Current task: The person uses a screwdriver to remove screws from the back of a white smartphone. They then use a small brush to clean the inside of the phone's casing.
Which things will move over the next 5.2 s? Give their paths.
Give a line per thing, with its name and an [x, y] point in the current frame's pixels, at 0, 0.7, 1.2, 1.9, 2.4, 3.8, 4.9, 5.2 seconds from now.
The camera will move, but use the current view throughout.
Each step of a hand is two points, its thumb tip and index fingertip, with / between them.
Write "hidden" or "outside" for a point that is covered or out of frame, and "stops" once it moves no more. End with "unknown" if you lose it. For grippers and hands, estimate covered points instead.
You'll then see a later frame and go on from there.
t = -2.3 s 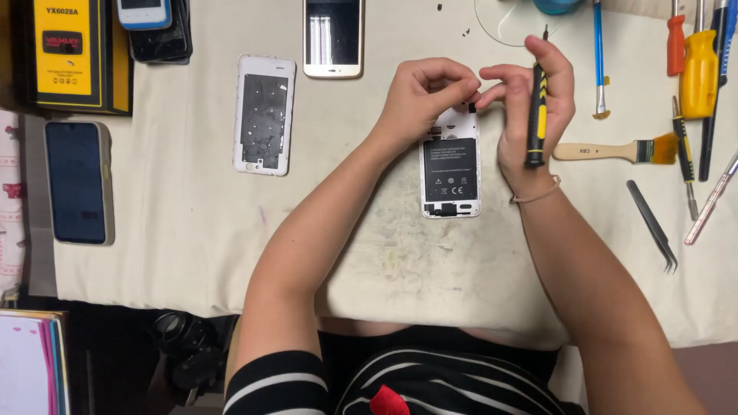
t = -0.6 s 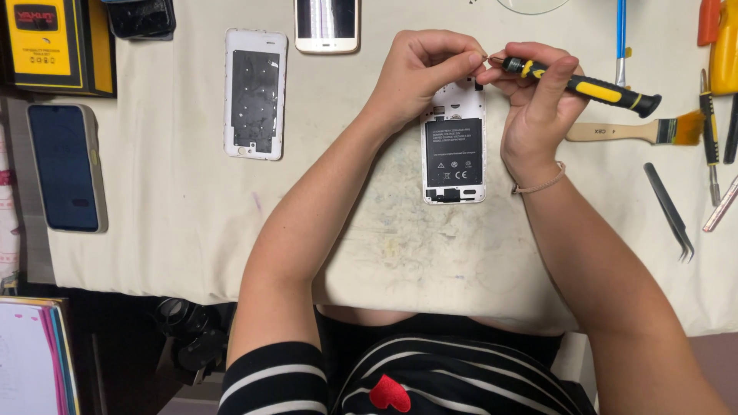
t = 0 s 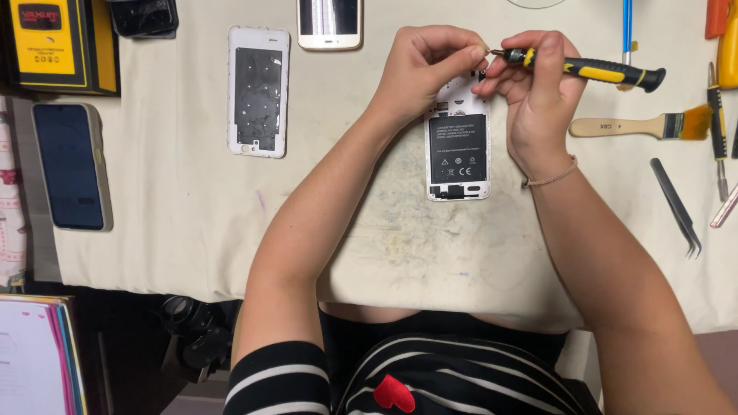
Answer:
black and yellow precision screwdriver: [580, 68] [559, 57] [529, 74] [503, 81] [490, 82] [483, 100] [482, 110] [484, 112]
tiny screw: [490, 51] [467, 101] [451, 115] hidden hidden hidden hidden hidden
left hand: [484, 51]/[488, 62] [447, 21]/outside [450, 20]/[458, 7] [447, 19]/[465, 2] [486, 98]/[493, 89] [478, 94]/[492, 91] stops
right hand: [553, 35]/[509, 46] [512, 44]/[495, 79] [482, 65]/[475, 95] [457, 80]/[461, 104] [466, 106]/[458, 96] [462, 107]/[466, 107] [451, 96]/[462, 68] [455, 106]/[460, 94]

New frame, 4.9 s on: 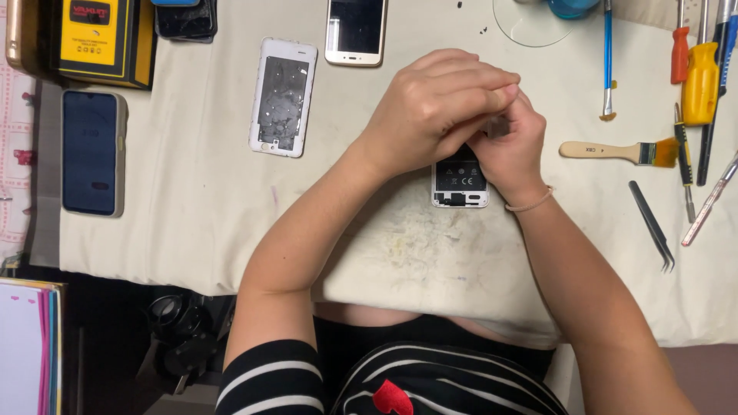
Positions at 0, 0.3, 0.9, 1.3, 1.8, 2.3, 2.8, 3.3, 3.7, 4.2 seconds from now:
black and yellow precision screwdriver: [496, 120] [497, 122] [493, 125] [493, 122] [562, 36] [560, 71] [524, 71] [523, 68] [534, 78] [520, 85]
white smartphone with exposed battery: [460, 161] [460, 161] [460, 161] [460, 161] [462, 149] [459, 159] [449, 144] [448, 133] stops
tiny screw: hidden hidden hidden hidden hidden [485, 31] [485, 31] [486, 29] [458, 58] [458, 58]
left hand: [500, 100]/[508, 101] [497, 98]/[509, 99] [498, 93]/[503, 92] [498, 94]/[508, 95] [474, 135]/[485, 2] [430, 200]/[486, 109] [464, 180]/[415, 103] [474, 105]/[440, 89] [451, 77]/[450, 43] [443, 73]/[449, 60]
right hand: [465, 110]/[476, 86] [467, 119]/[472, 110] [468, 121]/[471, 129] [467, 116]/[476, 126] [545, 65]/[545, 72] [532, 55]/[535, 43] [509, 70]/[513, 53] [508, 64]/[512, 49] [519, 69]/[514, 60] [489, 79]/[490, 65]

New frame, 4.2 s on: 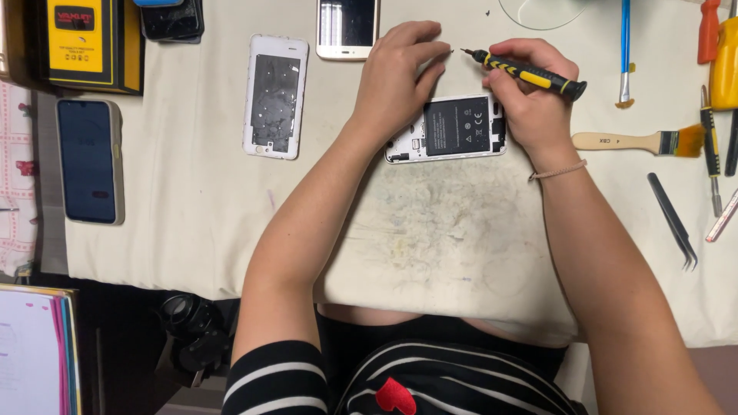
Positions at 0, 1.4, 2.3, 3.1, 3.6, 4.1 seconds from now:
black and yellow precision screwdriver: [526, 73] [531, 70] [536, 71] [555, 112] stops
tiny screw: [451, 51] [457, 52] hidden [485, 58] stops
left hand: [443, 63]/[449, 48] [449, 68]/[450, 43] [442, 78]/[441, 83] [477, 59]/[493, 60] [478, 57]/[490, 60] [476, 58]/[486, 57]
right hand: [492, 68]/[493, 53] [497, 61]/[498, 54] [500, 63]/[502, 57] [511, 85]/[517, 67] [509, 90]/[513, 69] [505, 86]/[510, 70]

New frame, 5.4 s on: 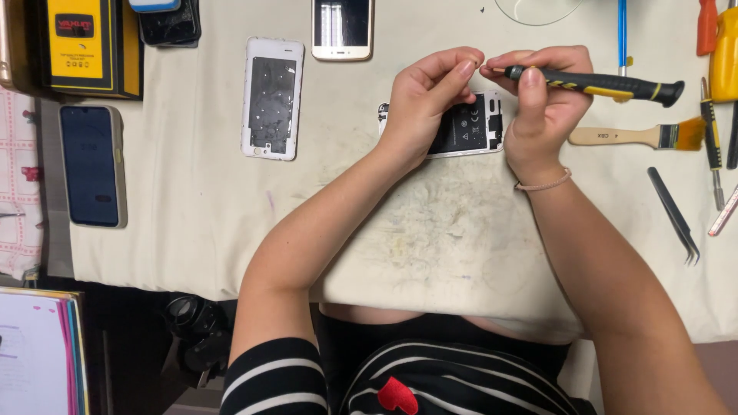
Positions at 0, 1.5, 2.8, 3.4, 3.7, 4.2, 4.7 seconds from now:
black and yellow precision screwdriver: [588, 83] [579, 77] [571, 60] [598, 77] [603, 75] [608, 71] [611, 68]
left hand: [471, 64]/[482, 62] [472, 69]/[477, 69] [352, 93]/[373, 95] [362, 91]/[376, 102] [451, 78]/[452, 83] [478, 92]/[480, 98] [468, 83]/[476, 98]
right hand: [531, 64]/[532, 60] [524, 58]/[525, 69] [520, 44]/[525, 49] [547, 58]/[551, 62] [554, 56]/[555, 62] [560, 50]/[560, 57] [566, 49]/[561, 57]

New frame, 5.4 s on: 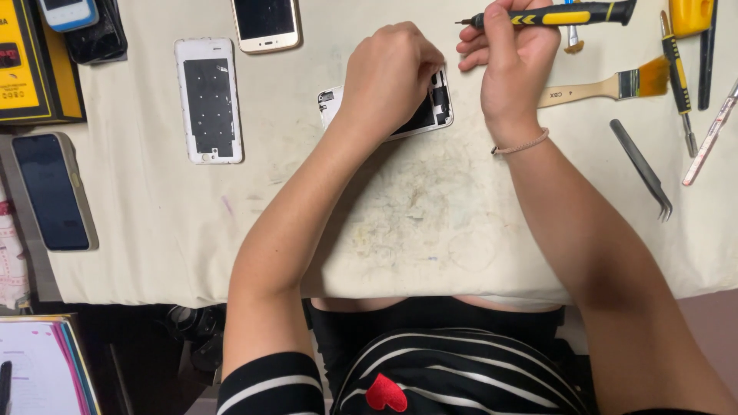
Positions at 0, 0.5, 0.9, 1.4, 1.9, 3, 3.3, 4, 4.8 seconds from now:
black and yellow precision screwdriver: [548, 15] [501, 23] [497, 24] [495, 24] [473, 54] hidden hidden hidden hidden
white smartphone with exposed battery: [406, 113] [402, 109] [402, 112] [398, 111] [393, 106] stops
left hand: [416, 66]/[431, 79] [428, 80]/[427, 49] [427, 80]/[427, 58] [427, 80]/[427, 60] unknown
right hand: [490, 5]/[488, 14] [462, 34]/[460, 44] [461, 36]/[459, 45] [457, 36]/[457, 45] [457, 47]/[453, 58] [457, 31]/[463, 41] [453, 29]/[456, 17] [478, 21]/[467, 19] [467, 35]/[478, 55]

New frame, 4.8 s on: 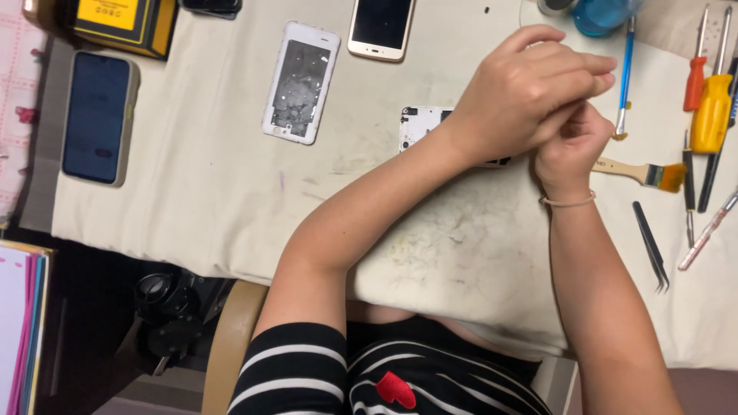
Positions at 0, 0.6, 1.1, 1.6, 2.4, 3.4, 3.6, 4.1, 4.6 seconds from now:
black and yellow precision screwdriver: hidden hidden [581, 99] [544, 80] [541, 83] [562, 87] [566, 87] [577, 94] [600, 113]
left hand: [589, 86]/[601, 90] [596, 76]/[592, 87] [530, 22]/[502, 31] [491, 60]/[503, 35] [464, 26]/[473, 20] [496, 41]/[489, 48] [496, 34]/[492, 40] [490, 37]/[490, 45] [515, 79]/[512, 91]
right hand: [550, 100]/[551, 119] [536, 96]/[542, 103] [546, 86]/[549, 80] [536, 85]/[543, 68] [530, 86]/[536, 70] [557, 82]/[551, 62] [559, 81]/[553, 61] [559, 79]/[572, 64] [563, 82]/[551, 81]

